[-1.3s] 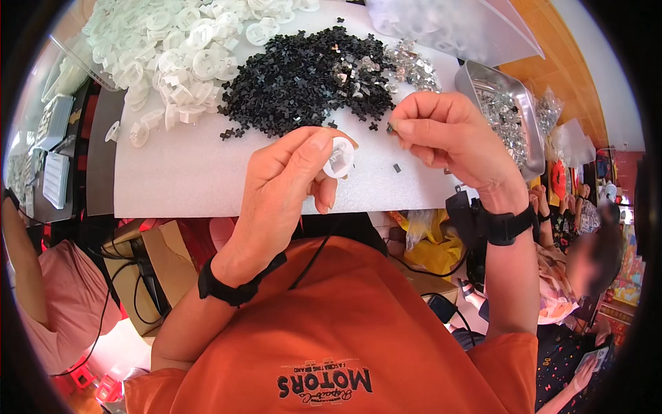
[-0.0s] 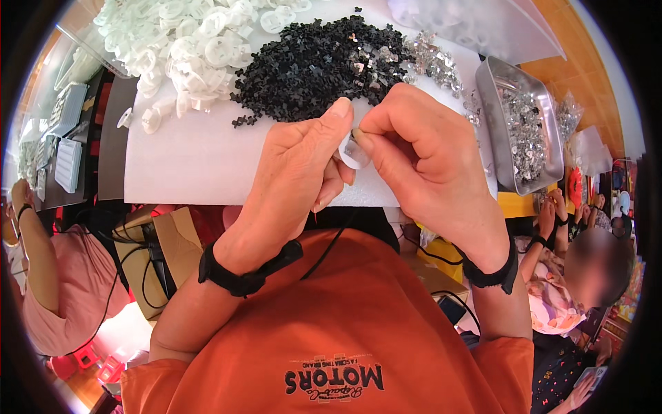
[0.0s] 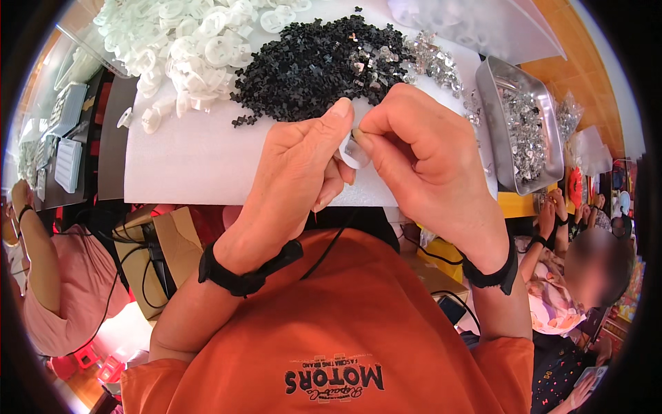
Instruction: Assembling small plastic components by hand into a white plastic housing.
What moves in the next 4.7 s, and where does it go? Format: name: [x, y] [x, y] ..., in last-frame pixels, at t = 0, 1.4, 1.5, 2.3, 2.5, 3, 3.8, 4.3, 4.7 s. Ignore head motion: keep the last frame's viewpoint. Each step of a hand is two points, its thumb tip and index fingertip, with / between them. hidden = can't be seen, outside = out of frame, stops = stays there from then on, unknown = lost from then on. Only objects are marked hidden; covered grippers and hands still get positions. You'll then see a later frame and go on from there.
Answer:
round white plastic housing: [354, 152] [356, 159] [356, 161] [362, 160] [361, 157] [362, 157] [356, 137] stops
small black plastic piece: [353, 137] hidden hidden [358, 153] [359, 151] hidden hidden hidden hidden
left hand: [336, 102]/[355, 157] [342, 108]/[356, 162] [344, 111]/[362, 161] [348, 157]/[376, 145] [350, 156]/[374, 144] [348, 153]/[374, 147] [353, 148]/[366, 120] [349, 152]/[358, 125] [352, 160]/[361, 132]
right hand: [375, 136]/[379, 138] [369, 148]/[388, 145] [365, 143]/[388, 140] [376, 159]/[388, 174] [374, 156]/[387, 170] [376, 155]/[388, 171] [375, 147]/[373, 138] [371, 146]/[370, 142] [369, 154]/[370, 152]

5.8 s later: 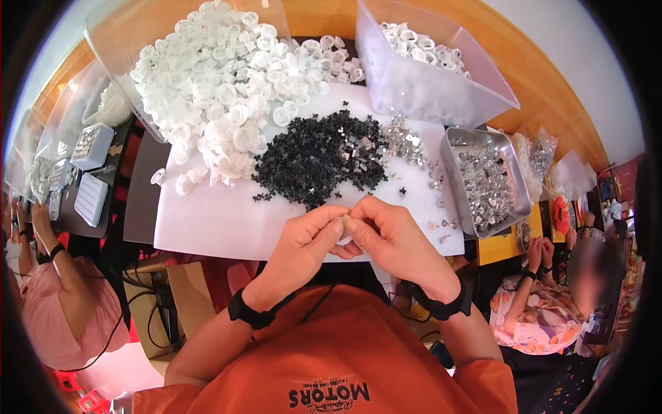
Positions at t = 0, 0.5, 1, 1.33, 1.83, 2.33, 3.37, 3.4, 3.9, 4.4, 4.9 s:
round white plastic housing: [344, 228] [452, 46] hidden hidden hidden hidden hidden hidden hidden hidden hidden
round white plastic housing: hidden hidden hidden hidden [277, 105] [321, 144] [360, 212] [357, 209] [356, 217] stops
left hand: [339, 223]/[355, 215] [343, 225]/[354, 211] [349, 228]/[361, 220] [348, 230]/[361, 223] [351, 233]/[363, 226] [330, 209]/[350, 200] [345, 207]/[357, 190] [345, 207]/[357, 189] [350, 220]/[361, 207] stops
right hand: [351, 222]/[358, 230] [453, 71]/[447, 78] [293, 91]/[292, 76] [295, 102]/[283, 87] [285, 111]/[281, 99] [329, 157]/[319, 128] [393, 191]/[396, 196] [403, 183]/[404, 186] [403, 174]/[401, 170] [417, 172]/[411, 172] [413, 172]/[415, 167]

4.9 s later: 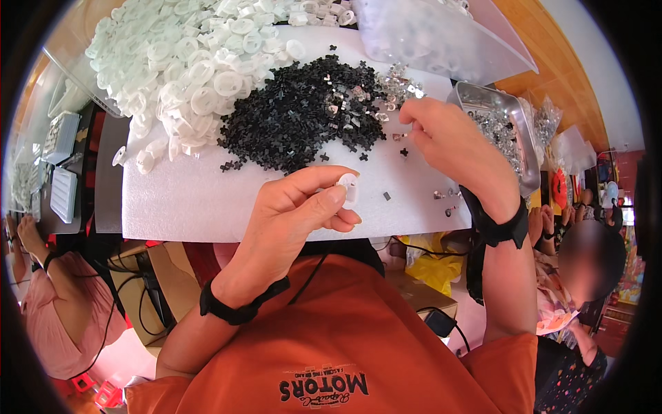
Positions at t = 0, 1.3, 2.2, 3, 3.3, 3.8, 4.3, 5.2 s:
round white plastic housing: [348, 189] [327, 187] [334, 187] [335, 177] [328, 176] [318, 174] [342, 193] [329, 193]
left hand: [336, 189]/[353, 177] [307, 170]/[340, 172] [317, 185]/[338, 171] [330, 198]/[337, 165] [324, 200]/[328, 164] [309, 178]/[325, 158] [328, 186]/[348, 178] [308, 170]/[339, 185]
right hand: [417, 129]/[419, 123] [350, 203]/[338, 192] [358, 210]/[343, 196] [345, 193]/[346, 187] [342, 194]/[345, 191] [383, 161]/[377, 159] [414, 147]/[401, 135] [389, 146]/[393, 144]

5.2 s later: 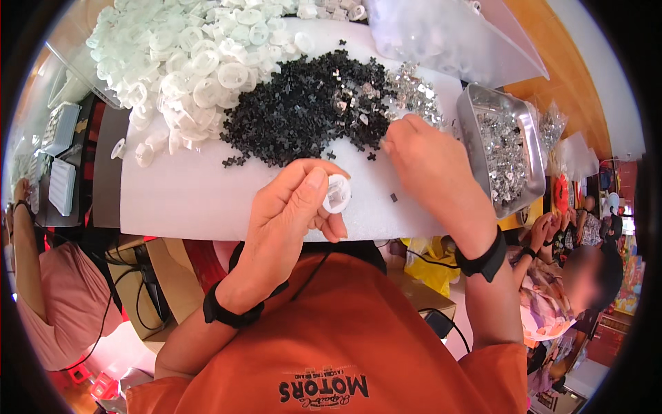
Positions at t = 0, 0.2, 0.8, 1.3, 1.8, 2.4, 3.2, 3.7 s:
small black plastic piece: hidden hidden hidden [331, 183] hidden hidden [341, 189] [339, 195]
left hand: [314, 170]/[346, 185] [314, 170]/[346, 190] [305, 156]/[336, 195] [308, 152]/[340, 193] [306, 152]/[336, 190] [304, 160]/[344, 182] [323, 176]/[354, 179] [327, 199]/[350, 188]
right hand: [397, 146]/[401, 144] [394, 151]/[400, 149] [349, 184]/[354, 186] [347, 182]/[353, 184] [347, 183]/[343, 183] [335, 185]/[347, 177] [353, 188]/[363, 197] [352, 193]/[363, 202]

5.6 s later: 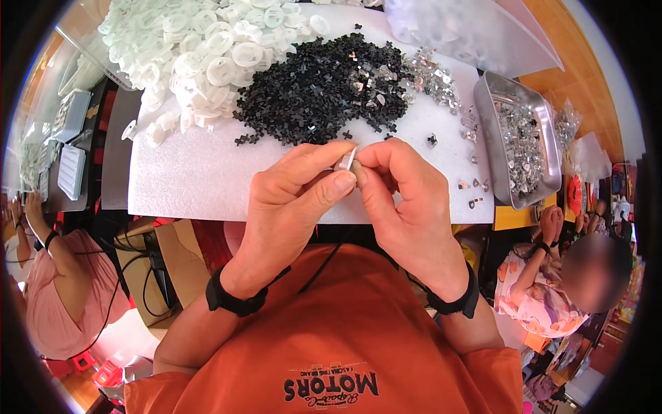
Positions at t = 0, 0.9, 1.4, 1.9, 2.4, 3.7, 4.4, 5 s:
round white plastic housing: [348, 161] [346, 170] [341, 178] outside hidden hidden hidden hidden
round white plastic housing: hidden hidden hidden hidden [332, 16] [329, 173] [334, 167] [338, 169]
left hand: [349, 179]/[352, 148] [347, 188]/[354, 159] [338, 178]/[356, 170] [345, 186]/[354, 157] [353, 186]/[367, 173] [306, 143]/[340, 156] [317, 156]/[346, 156] [322, 159]/[348, 155]
right hand: [365, 171]/[365, 164] [359, 183]/[364, 176] [358, 184]/[366, 187] [534, 5]/[523, 4] [339, 25]/[333, 10] [345, 174]/[358, 163] [478, 136]/[477, 138] [484, 153]/[486, 158]

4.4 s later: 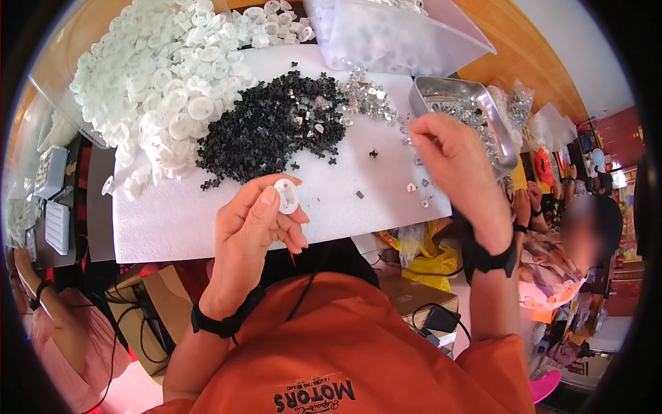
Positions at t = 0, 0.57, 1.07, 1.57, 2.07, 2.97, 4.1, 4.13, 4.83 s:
round white plastic housing: [286, 196] [290, 197] [289, 196] [288, 196] [287, 196] [287, 205] [285, 195] [286, 195] [296, 186]
right hand: [416, 139]/[416, 140] [430, 153]/[433, 157] [401, 131]/[404, 134] [398, 138]/[398, 137] [392, 144]/[395, 142] [309, 197]/[309, 196] [293, 204]/[295, 208] [292, 203]/[294, 208] [302, 201]/[304, 204]

